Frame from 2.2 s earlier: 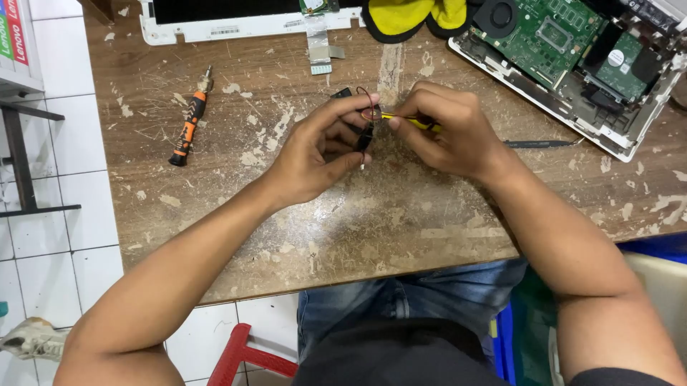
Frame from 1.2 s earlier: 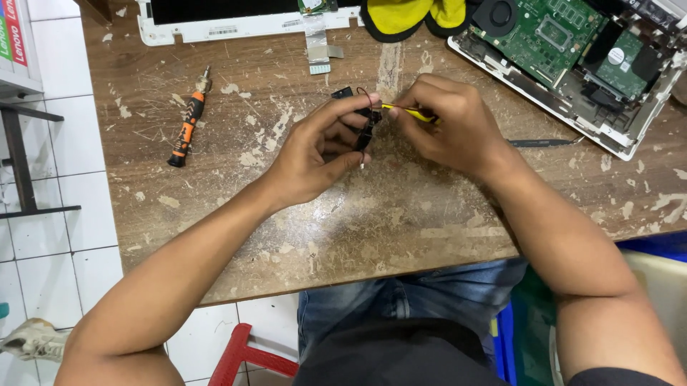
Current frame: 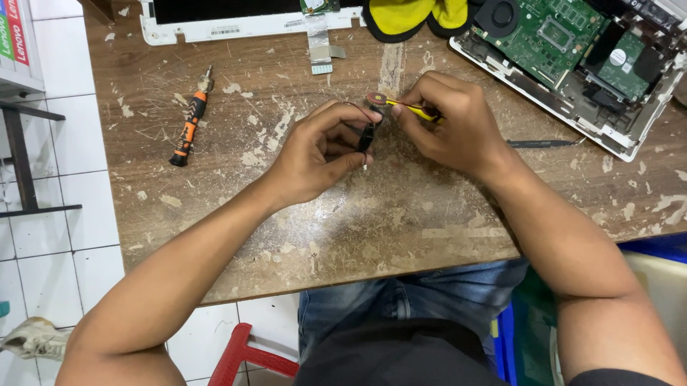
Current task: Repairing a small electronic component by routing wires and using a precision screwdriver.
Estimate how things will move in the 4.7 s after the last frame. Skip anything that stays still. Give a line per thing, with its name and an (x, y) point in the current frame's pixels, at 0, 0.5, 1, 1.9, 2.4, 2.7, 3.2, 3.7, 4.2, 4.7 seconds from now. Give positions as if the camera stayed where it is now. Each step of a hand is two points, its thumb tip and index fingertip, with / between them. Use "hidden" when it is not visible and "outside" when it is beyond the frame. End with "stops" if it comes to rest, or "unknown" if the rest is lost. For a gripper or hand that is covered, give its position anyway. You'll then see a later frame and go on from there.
black wired laptop speaker assembly: (367, 134) (369, 128) (356, 116) (364, 129) (363, 126) (362, 125) (356, 117) (355, 115) (357, 121) (360, 127)
yellow and red toothbrush: (412, 108) (410, 118) (409, 117) (401, 116) (401, 115) (401, 115) (405, 115) (396, 124) stops
left hand: (369, 158)/(371, 118) (367, 157)/(367, 98) (359, 145)/(354, 77) (367, 159)/(363, 96) (366, 154)/(361, 86) (364, 152)/(361, 84) (361, 142)/(354, 77) (362, 144)/(352, 82) (362, 148)/(356, 89) (369, 155)/(363, 101)
right hand: (395, 108)/(402, 111) (392, 116)/(396, 118) (390, 120)/(398, 122) (393, 117)/(388, 118) (391, 113)/(386, 116) (390, 113)/(385, 114) (394, 118)/(394, 118) (385, 125)/(386, 126) (390, 126)/(391, 128) (390, 122)/(393, 126)

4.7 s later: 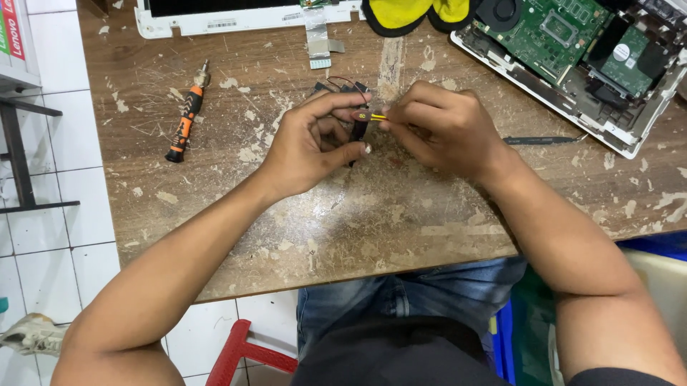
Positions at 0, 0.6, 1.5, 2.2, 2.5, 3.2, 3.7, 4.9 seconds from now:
black wired laptop speaker assembly: (360, 123) (356, 119) (358, 119) (351, 113) stops
yellow and red toothbrush: (397, 120) (407, 108) (391, 131) (410, 106) (406, 123) (395, 122) stops
left hand: (368, 151)/(362, 97) (363, 146)/(361, 94) (369, 163)/(359, 94) (367, 150)/(353, 93) (368, 151)/(349, 93) (352, 124)/(331, 104) (352, 123)/(327, 112) (346, 119)/(336, 90)
right hand: (389, 119)/(392, 123) (395, 110)/(403, 112) (379, 131)/(387, 136) (395, 107)/(405, 106) (399, 122)/(399, 126) (385, 124)/(386, 126) stops

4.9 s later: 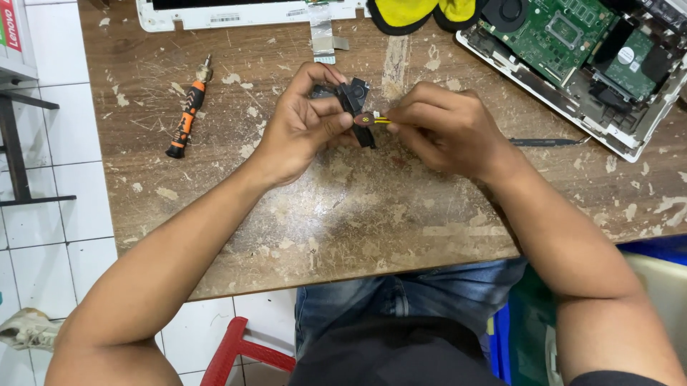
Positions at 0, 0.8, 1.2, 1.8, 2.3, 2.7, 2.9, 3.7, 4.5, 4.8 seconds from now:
black wired laptop speaker assembly: (355, 113) (347, 104) (346, 100) (345, 104) (347, 104) stops
yellow and red toothbrush: (398, 122) (408, 115) (405, 133) (414, 121) (416, 106) (404, 118) stops
left hand: (351, 117)/(341, 87) (342, 107)/(329, 74) (340, 104)/(325, 72) (340, 104)/(315, 87) (345, 108)/(322, 84) (349, 113)/(328, 88) (349, 113)/(329, 88) (350, 113)/(333, 92) (353, 115)/(339, 95) (353, 114)/(339, 95)
right hand: (390, 123)/(393, 124) (404, 119)/(407, 119) (400, 138)/(402, 141) (412, 121)/(417, 130) (412, 106)/(415, 115) (394, 122)/(396, 123) (393, 122)/(394, 121) (393, 119)/(395, 122) (398, 117)/(399, 118) (395, 121)/(396, 124)

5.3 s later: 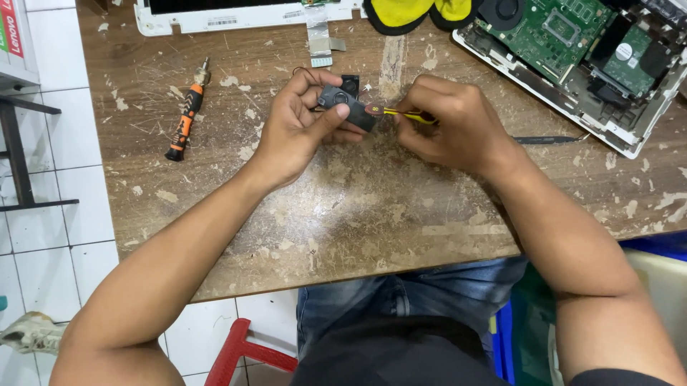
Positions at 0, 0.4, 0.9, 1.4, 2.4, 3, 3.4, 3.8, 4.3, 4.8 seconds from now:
black wired laptop speaker assembly: (348, 105) (349, 107) (345, 105) (343, 103) (353, 127) (351, 126) (352, 121) stops
yellow and red toothbrush: (406, 114) (407, 115) (402, 124) (405, 113) (400, 118) (396, 116) (396, 123) (396, 118) (392, 120) (398, 112)
left hand: (346, 109)/(338, 87) (345, 108)/(347, 82) (340, 102)/(344, 84) (337, 101)/(335, 88) (352, 127)/(359, 105) (359, 136)/(367, 101) (363, 134)/(361, 121) (364, 133)/(364, 124) (360, 131)/(363, 122) (361, 128)/(366, 117)
right hand: (403, 115)/(405, 121) (397, 118)/(403, 119) (392, 127)/(397, 130) (403, 112)/(402, 120) (389, 122)/(393, 123) (390, 116)/(386, 116) (386, 125)/(391, 123) (390, 118)/(390, 120) (385, 118)/(386, 123) (388, 111)/(393, 109)

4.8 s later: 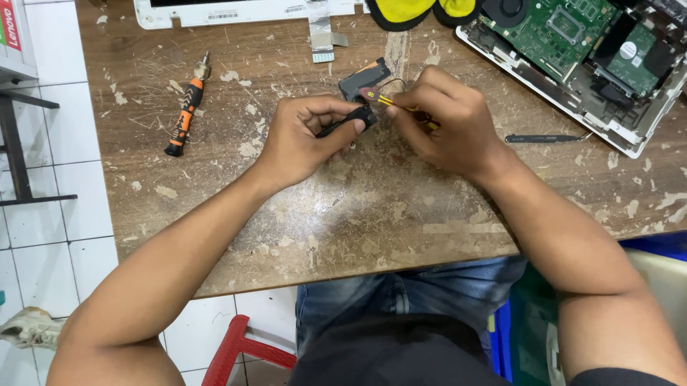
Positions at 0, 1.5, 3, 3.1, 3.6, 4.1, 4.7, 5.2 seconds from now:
yellow and red toothbrush: (400, 108) (399, 112) (394, 116) (400, 112) (401, 111) (394, 120) (400, 111) (393, 123)
left hand: (362, 125)/(368, 114) (366, 133)/(362, 121) (351, 118)/(354, 112) (352, 117)/(354, 112) (357, 118)/(357, 118) (359, 120)/(358, 112) stops
right hand: (390, 108)/(395, 105) (389, 108)/(379, 111) (387, 117)/(391, 121) (391, 114)/(396, 117) (392, 111)/(401, 117) (386, 120)/(389, 122) (392, 112)/(398, 115) (385, 121)/(384, 123)

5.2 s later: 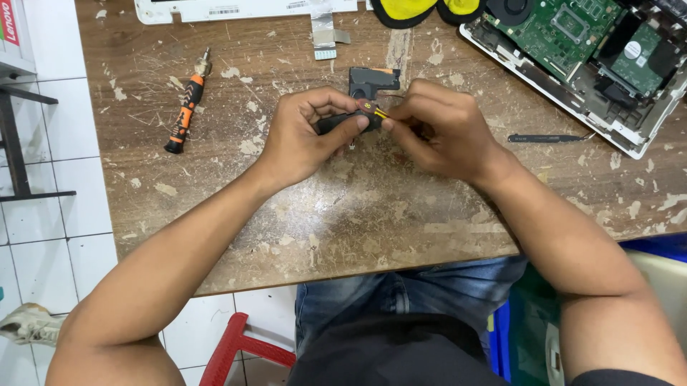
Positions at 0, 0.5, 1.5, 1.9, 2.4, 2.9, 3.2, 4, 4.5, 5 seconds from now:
black wired laptop speaker assembly: (353, 118) (353, 117) (354, 116) (357, 120) (356, 118) (361, 111) (363, 110) (361, 97) (360, 98) (364, 112)
yellow and red toothbrush: (396, 121) (407, 113) (409, 113) (395, 119) (410, 115) (401, 124) (403, 119) (394, 129) (404, 118) (404, 116)
left hand: (367, 122)/(365, 111) (365, 122)/(364, 113) (365, 122)/(365, 117) (370, 128)/(371, 121) (366, 131)/(367, 106) (357, 127)/(366, 93) (360, 126)/(368, 92) (356, 114)/(359, 84) (355, 113)/(358, 89) (361, 126)/(368, 100)
right hand: (388, 119)/(386, 122) (394, 113)/(404, 118) (399, 112)/(410, 122) (383, 120)/(392, 122) (403, 116)/(417, 127) (397, 126)/(406, 133) (398, 120)/(405, 126) (393, 127)/(397, 136) (403, 118)/(412, 129) (397, 117)/(405, 123)

